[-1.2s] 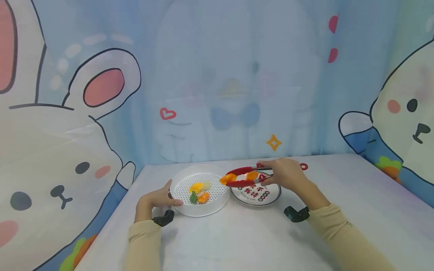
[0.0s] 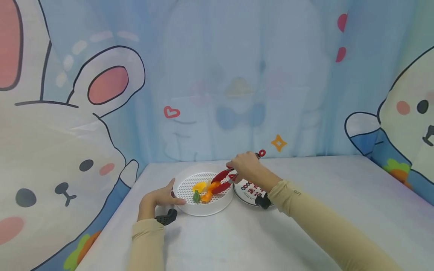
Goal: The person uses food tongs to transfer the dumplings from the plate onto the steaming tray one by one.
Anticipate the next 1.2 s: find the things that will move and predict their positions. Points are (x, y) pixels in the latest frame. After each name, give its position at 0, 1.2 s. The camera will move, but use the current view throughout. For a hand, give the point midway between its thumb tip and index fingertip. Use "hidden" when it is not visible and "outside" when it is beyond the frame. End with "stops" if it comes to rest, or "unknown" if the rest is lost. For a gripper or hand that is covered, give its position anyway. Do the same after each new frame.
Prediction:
red food tongs: (232, 174) (251, 158)
right hand: (243, 174) (265, 160)

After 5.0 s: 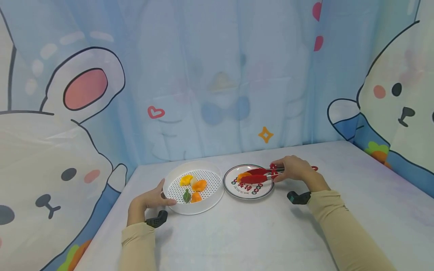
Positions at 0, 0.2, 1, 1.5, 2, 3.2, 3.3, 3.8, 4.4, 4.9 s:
red food tongs: (270, 174) (270, 174) (263, 167) (248, 167) (230, 175) (218, 177) (217, 177) (213, 181) (221, 177) (255, 166)
orange dumpling: (243, 177) (243, 178) (235, 169) (222, 171) (199, 185) (197, 189) (196, 189) stops
right hand: (282, 172) (282, 172) (277, 165) (262, 165) (243, 173) (230, 175) (229, 176) (225, 178) (233, 174) (267, 165)

